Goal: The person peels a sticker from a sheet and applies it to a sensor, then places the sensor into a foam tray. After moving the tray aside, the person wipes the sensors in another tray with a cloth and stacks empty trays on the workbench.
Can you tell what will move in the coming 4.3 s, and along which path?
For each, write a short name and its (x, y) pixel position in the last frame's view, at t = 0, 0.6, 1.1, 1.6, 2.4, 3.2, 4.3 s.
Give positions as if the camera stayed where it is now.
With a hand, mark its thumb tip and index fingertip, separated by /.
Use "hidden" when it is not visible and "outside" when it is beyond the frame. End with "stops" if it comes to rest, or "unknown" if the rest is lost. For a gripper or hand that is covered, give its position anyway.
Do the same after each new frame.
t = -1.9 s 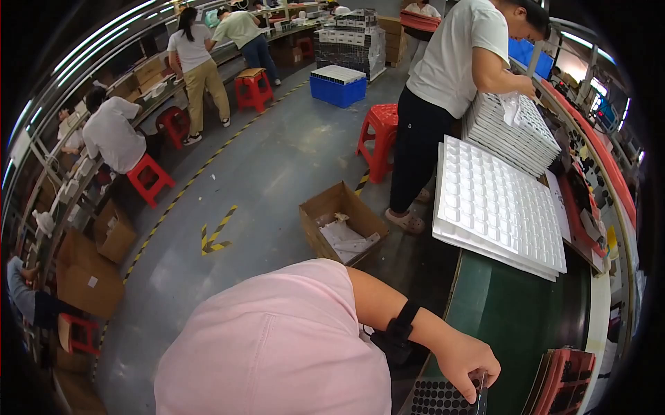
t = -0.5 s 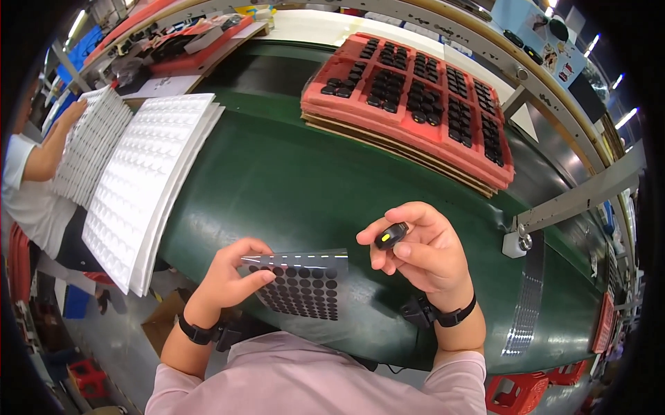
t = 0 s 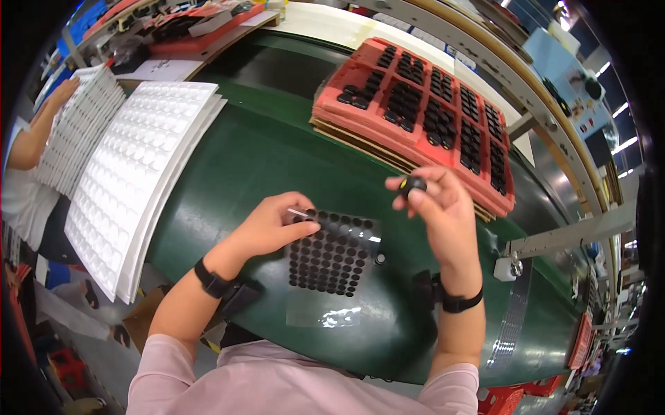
clear sheet of black round stickers: (330, 259) (319, 255) (311, 264) (305, 269) (307, 268) (350, 304) (350, 304)
round black sensor with yellow button: (412, 188) (368, 79) (351, 84) stops
round black sensor with yellow button: (380, 258) (380, 258) (380, 258) hidden hidden (383, 264) (389, 275)
left hand: (313, 229)/(312, 217) (329, 233)/(332, 209) (329, 237)/(331, 220) (333, 243)/(334, 225) (331, 245)/(329, 228) (349, 312)/(359, 293) unknown
right hand: (410, 197)/(408, 175) (362, 77)/(368, 70) (355, 88)/(354, 82) (339, 230)/(342, 219) (341, 234)/(345, 227) (393, 267)/(399, 265) (392, 271)/(398, 267)

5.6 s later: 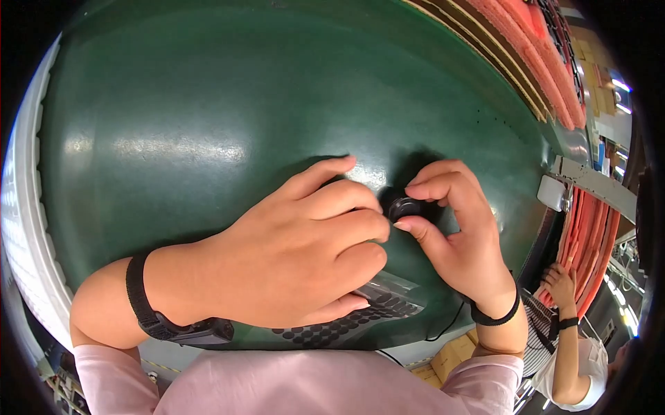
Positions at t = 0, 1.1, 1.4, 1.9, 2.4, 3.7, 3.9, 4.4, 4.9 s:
clear sheet of black round stickers: (348, 319) (337, 321) (339, 321) (342, 321) (336, 320) (329, 315) (330, 317) (326, 311) (330, 305)
round black sensor with yellow button: (404, 211) (575, 199) (599, 224) (569, 135) (553, 130) hidden hidden hidden hidden
left hand: (349, 298)/(356, 269) (342, 286)/(350, 260) (338, 281)/(349, 255) (338, 284)/(349, 254) (334, 280)/(349, 253) (359, 275)/(362, 244) (366, 276)/(367, 245) (372, 276)/(372, 244) (376, 275)/(375, 242)
right hand: (406, 218)/(418, 194) (546, 215)/(587, 184) (595, 243)/(608, 198) (568, 172)/(578, 88) (554, 166)/(559, 78) unknown

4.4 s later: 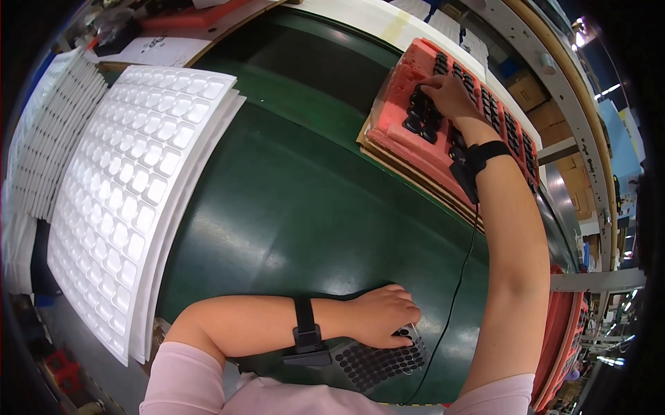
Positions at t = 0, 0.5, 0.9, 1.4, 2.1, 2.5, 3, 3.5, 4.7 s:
clear sheet of black round stickers: (379, 361) (383, 359) (390, 354) (384, 320) (455, 340) (523, 321) (536, 331) (513, 229) (501, 172)
left hand: (406, 343)/(407, 326) (408, 343)/(408, 326) (412, 336)/(414, 319) (399, 297)/(405, 282) (503, 314)/(500, 317) (562, 310)/(558, 304) (569, 328)/(564, 328) (544, 206)/(533, 204) (581, 300)/(578, 293)
right hand: (419, 87)/(421, 83) (426, 85)/(420, 82) (462, 124)/(455, 114) (493, 331)/(498, 322) outside/(510, 412) outside (538, 401)/(541, 397) (542, 396)/(541, 390) (543, 394)/(540, 390)

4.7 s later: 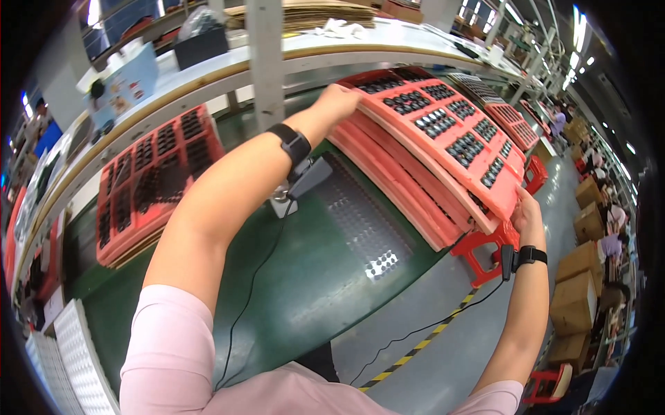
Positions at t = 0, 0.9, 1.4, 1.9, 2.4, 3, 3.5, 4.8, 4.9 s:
red foam tray of sensors: (447, 127) (435, 130) (436, 131) (430, 136) (434, 137) (427, 133) (421, 124) (406, 126) (418, 113)
left hand: (356, 96)/(352, 98) (338, 80)/(337, 86) (336, 83)/(337, 85) (341, 82)/(344, 97) (343, 88)/(345, 97) (331, 97)/(332, 105) (329, 105)/(331, 108) (277, 191)/(268, 193) (287, 168)/(271, 167)
right hand: (513, 182)/(506, 184) (512, 173)/(504, 170) (526, 178)/(514, 172) (523, 172)/(513, 172) (528, 160)/(522, 156) (541, 154)/(535, 145) (533, 142)/(527, 136) (464, 124)/(453, 117) (474, 129)/(465, 119)

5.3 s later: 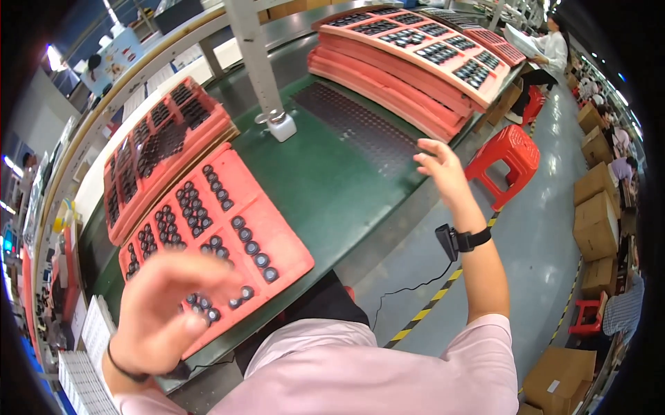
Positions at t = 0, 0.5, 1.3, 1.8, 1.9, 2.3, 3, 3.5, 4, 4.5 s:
red foam tray of sensors: (203, 244) (203, 244) (203, 244) (203, 244) (203, 244) (203, 244) (203, 244) (203, 244) (203, 244) (200, 267)
stack of red foam sensor trays: (410, 64) (413, 65) (433, 93) (415, 85) (403, 78) (409, 80) (407, 64) stops
left hand: (198, 307)/(216, 269) (334, 54)/(339, 60) (301, 54)/(308, 61) (304, 56)/(314, 63) (301, 59)/(311, 65) (297, 63)/(298, 69) (286, 110)/(282, 76) (104, 390)/(89, 364) (166, 376)/(156, 369) (186, 371)/(171, 364)
right hand: (415, 157)/(413, 141) (489, 119)/(490, 116) (461, 53)/(445, 50) (490, 72)/(468, 62) (499, 88)/(476, 75) (497, 78)/(476, 67) (496, 103)/(503, 95) (328, 172)/(321, 140) (292, 227)/(278, 210) (304, 225)/(290, 211)

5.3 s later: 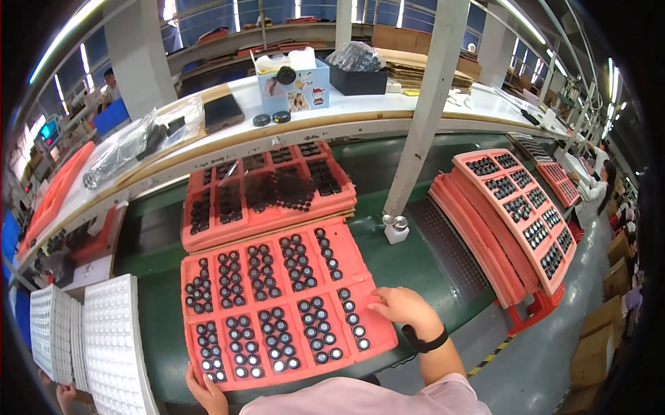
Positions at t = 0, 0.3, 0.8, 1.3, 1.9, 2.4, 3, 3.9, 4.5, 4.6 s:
white cloth glove: (458, 101) (458, 101) (450, 97) (469, 178) (403, 282) (391, 306) (406, 313) (408, 226) (415, 219) (411, 228)
left hand: (201, 377)/(190, 365) (200, 378)/(189, 367) (198, 380)/(186, 369) (252, 333)/(254, 294) (382, 284)/(383, 272) (378, 301)/(380, 295) (400, 313)/(400, 311) (227, 338)/(231, 333) (189, 381)/(190, 378) (206, 383)/(205, 381)
right hand: (374, 304)/(378, 293) (455, 167)/(454, 161) (452, 105)/(458, 101) (482, 179)/(464, 158) (448, 271)/(437, 242) (394, 311)/(400, 302) (403, 318)/(406, 306) (415, 226)/(410, 218) (420, 211)/(411, 206) (419, 223)/(409, 216)

